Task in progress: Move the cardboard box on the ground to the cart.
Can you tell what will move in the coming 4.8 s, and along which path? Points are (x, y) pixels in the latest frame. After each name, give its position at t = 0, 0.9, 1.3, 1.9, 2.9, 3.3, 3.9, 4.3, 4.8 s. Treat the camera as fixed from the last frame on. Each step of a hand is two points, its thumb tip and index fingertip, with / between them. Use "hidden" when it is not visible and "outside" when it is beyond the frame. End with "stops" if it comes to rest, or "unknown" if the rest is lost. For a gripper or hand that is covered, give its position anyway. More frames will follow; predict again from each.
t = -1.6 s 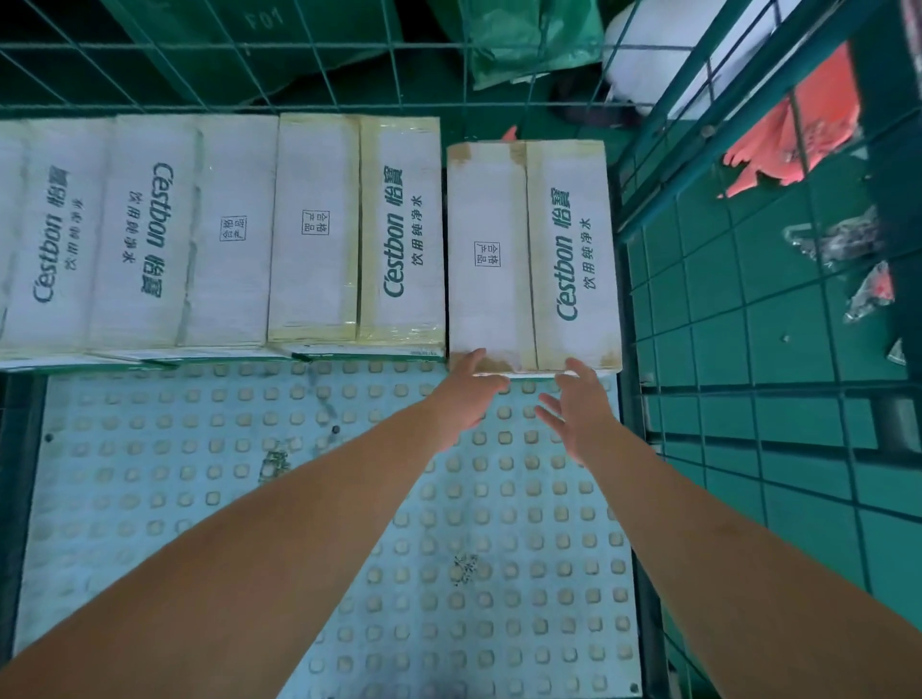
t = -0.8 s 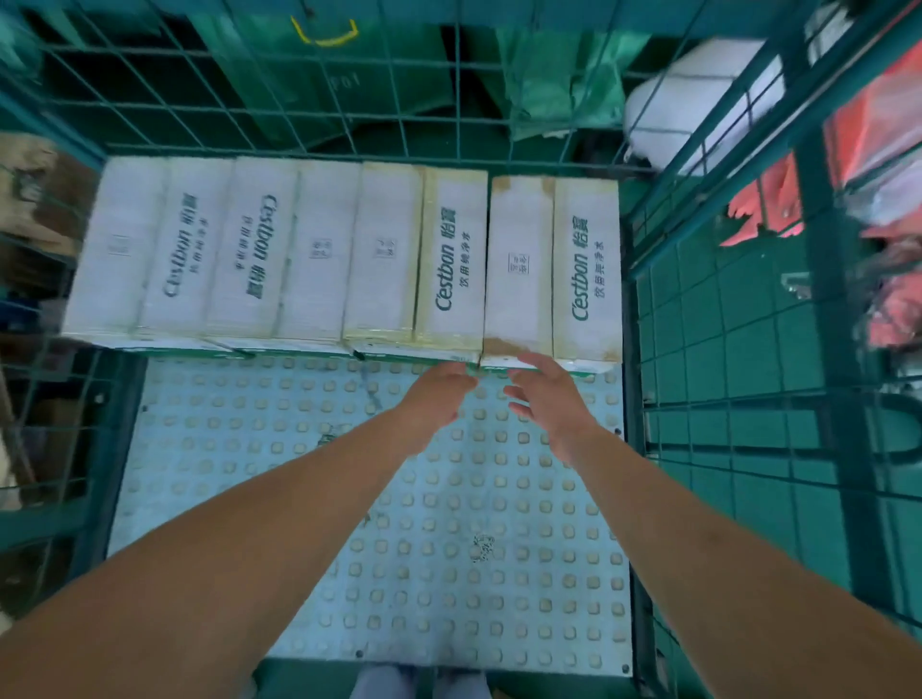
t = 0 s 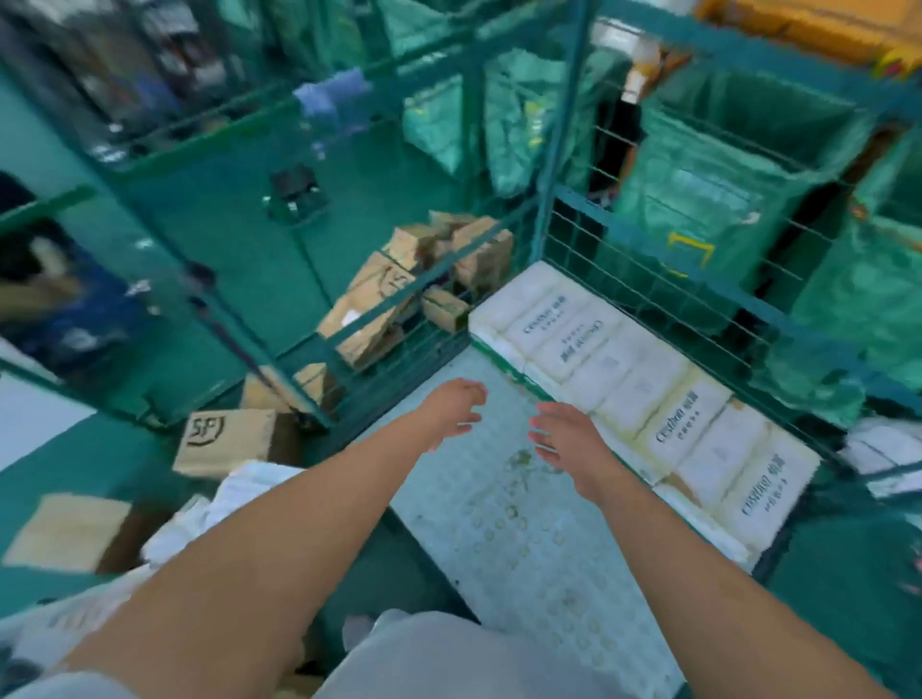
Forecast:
white cardboard box with black print: (252, 490) (252, 490) (252, 490) (252, 490) (278, 502) (298, 508) (283, 535) (287, 524) (399, 482)
left hand: (487, 401)/(489, 396) (0, 600)/(22, 587) outside/(7, 620) (104, 545)/(114, 539) (213, 504)/(193, 501) (237, 487)/(219, 483) (200, 502)/(166, 527) (179, 475)/(138, 485) (318, 396)/(289, 412)
right hand: (534, 423)/(534, 412) (102, 532)/(107, 533) (65, 548)/(68, 553) (180, 493)/(184, 500) (294, 478)/(315, 463) (310, 478)/(329, 486) (286, 486)/(305, 487) (283, 466)/(310, 466) (408, 415)/(443, 417)

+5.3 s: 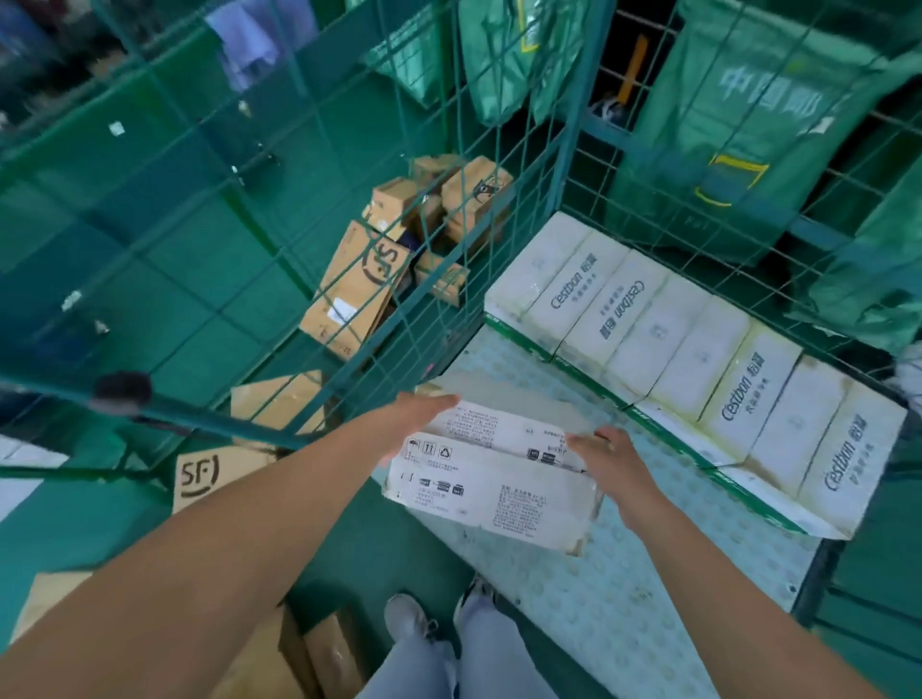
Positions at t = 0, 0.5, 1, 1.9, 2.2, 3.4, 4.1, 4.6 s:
white cardboard box with black print: (497, 464) (496, 413) (483, 430) (487, 396) (484, 399) (484, 399) hidden hidden
left hand: (473, 391)/(423, 400) (452, 365)/(418, 360) (404, 429)/(387, 425) (423, 433)/(413, 422) (424, 441)/(424, 444) outside outside outside
right hand: (573, 435)/(593, 431) (523, 428)/(542, 431) (471, 487)/(495, 482) (464, 473)/(489, 466) (449, 475)/(451, 468) outside outside outside

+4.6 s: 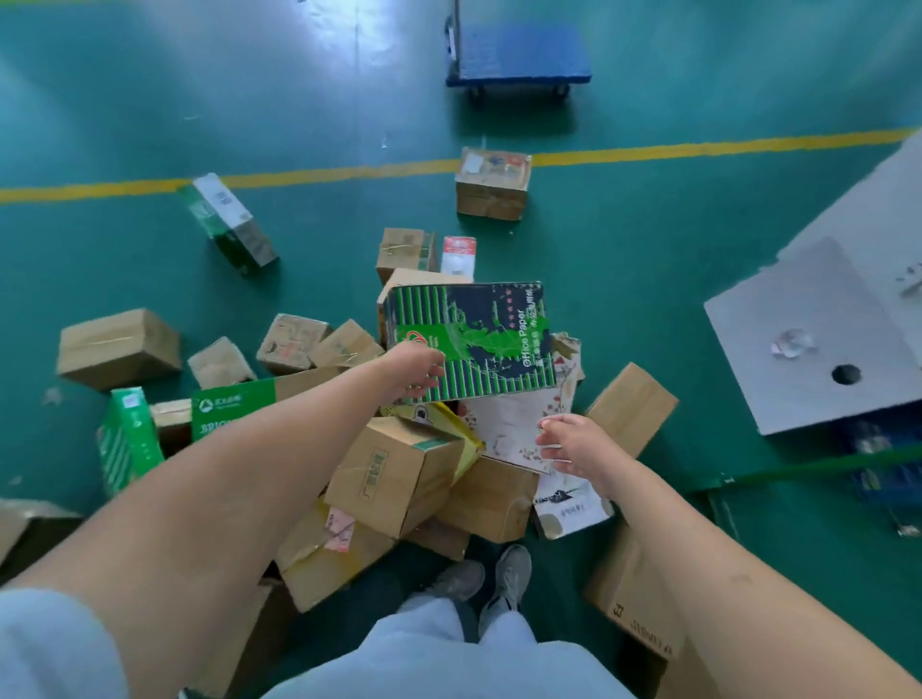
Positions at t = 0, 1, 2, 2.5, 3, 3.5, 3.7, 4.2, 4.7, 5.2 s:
navy and green office paper box: (471, 340) (471, 340) (468, 339) (459, 330) (459, 329) (427, 311) (391, 303) (223, 410) outside outside
left hand: (440, 359)/(441, 364) (417, 344)/(408, 343) (422, 330)/(392, 306) (412, 304)/(390, 271) (417, 284)/(408, 266) (394, 266)/(372, 261) (347, 252)/(321, 260) (98, 419)/(111, 447) outside outside
right hand: (544, 424)/(537, 429) (518, 362)/(513, 368) (481, 384)/(482, 399) (439, 375)/(441, 389) (431, 369)/(427, 383) (457, 332)/(484, 350) (446, 312)/(470, 322) (311, 336)/(328, 337) outside/(52, 659) outside

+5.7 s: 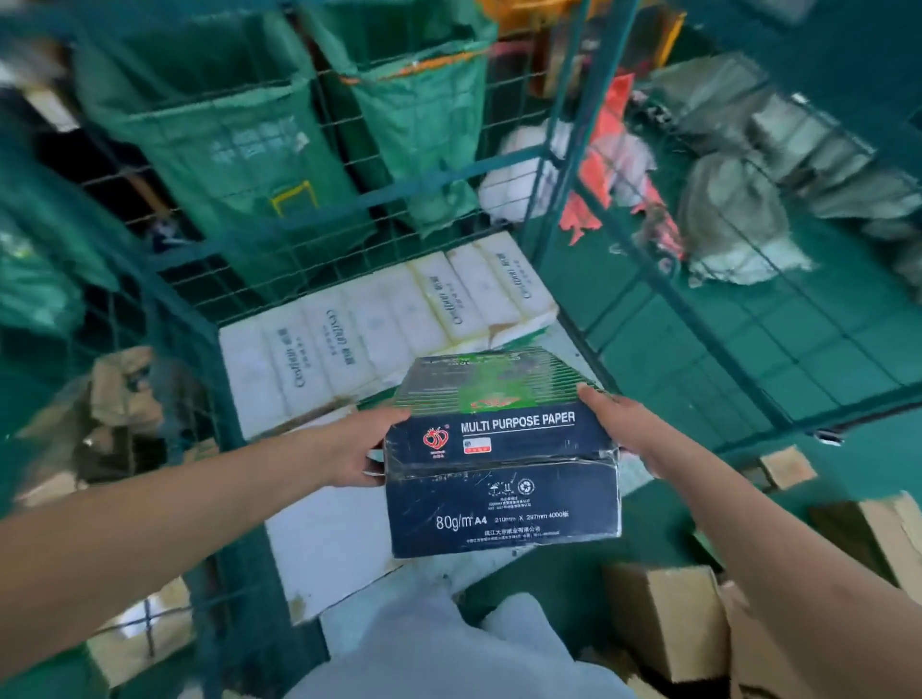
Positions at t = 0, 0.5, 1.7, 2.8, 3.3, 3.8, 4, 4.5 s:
navy and green office paper box: (501, 450) (466, 438) (435, 434) (443, 461) (443, 461) (443, 461) (443, 461) hidden
left hand: (413, 418)/(414, 432) (390, 443)/(395, 458) (433, 516)/(406, 518) (449, 446)/(425, 432) (550, 380)/(542, 365) outside/(916, 429) outside outside
right hand: (575, 377)/(587, 406) (511, 372)/(523, 384) (497, 477)/(505, 469) (501, 446)/(507, 431) (586, 401)/(588, 387) outside/(915, 439) outside outside

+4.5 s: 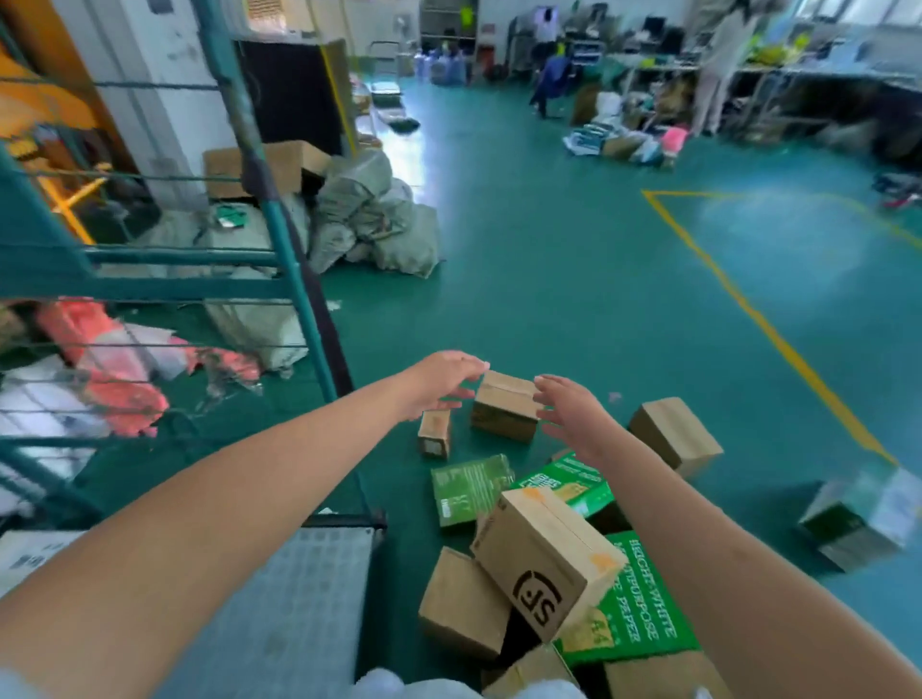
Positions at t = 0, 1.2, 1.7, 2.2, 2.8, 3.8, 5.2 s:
left hand: (487, 367)/(487, 373) (558, 276)/(556, 285) (541, 239)/(540, 249) (541, 219)/(541, 229) (566, 175)/(566, 184) (741, 148)/(740, 155) outside
right hand: (536, 383)/(531, 386) (606, 320)/(605, 328) (591, 281)/(592, 292) (599, 254)/(598, 261) (624, 219)/(626, 231) (776, 175)/(773, 180) outside

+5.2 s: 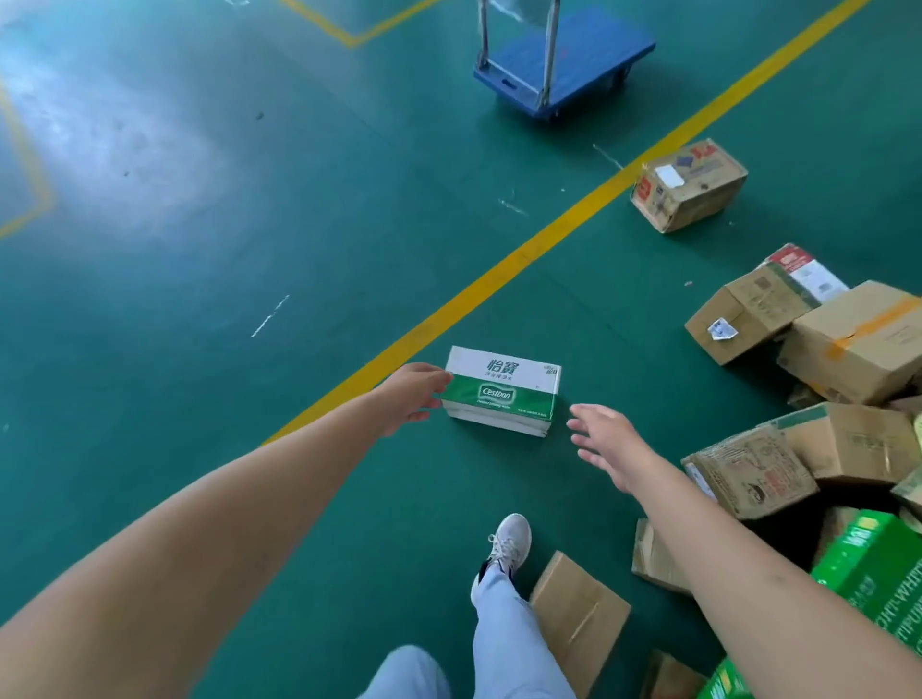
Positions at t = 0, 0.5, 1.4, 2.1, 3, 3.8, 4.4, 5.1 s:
green and white Cestbon water carton: (501, 389) (501, 389) (502, 392) (624, 384) outside hidden hidden hidden
left hand: (450, 375)/(450, 380) (471, 336)/(463, 341) (469, 365)/(451, 369) (587, 310)/(559, 304) outside unknown
right hand: (574, 410)/(569, 414) (548, 371)/(545, 374) (538, 393)/(559, 402) (686, 418)/(692, 451) outside unknown

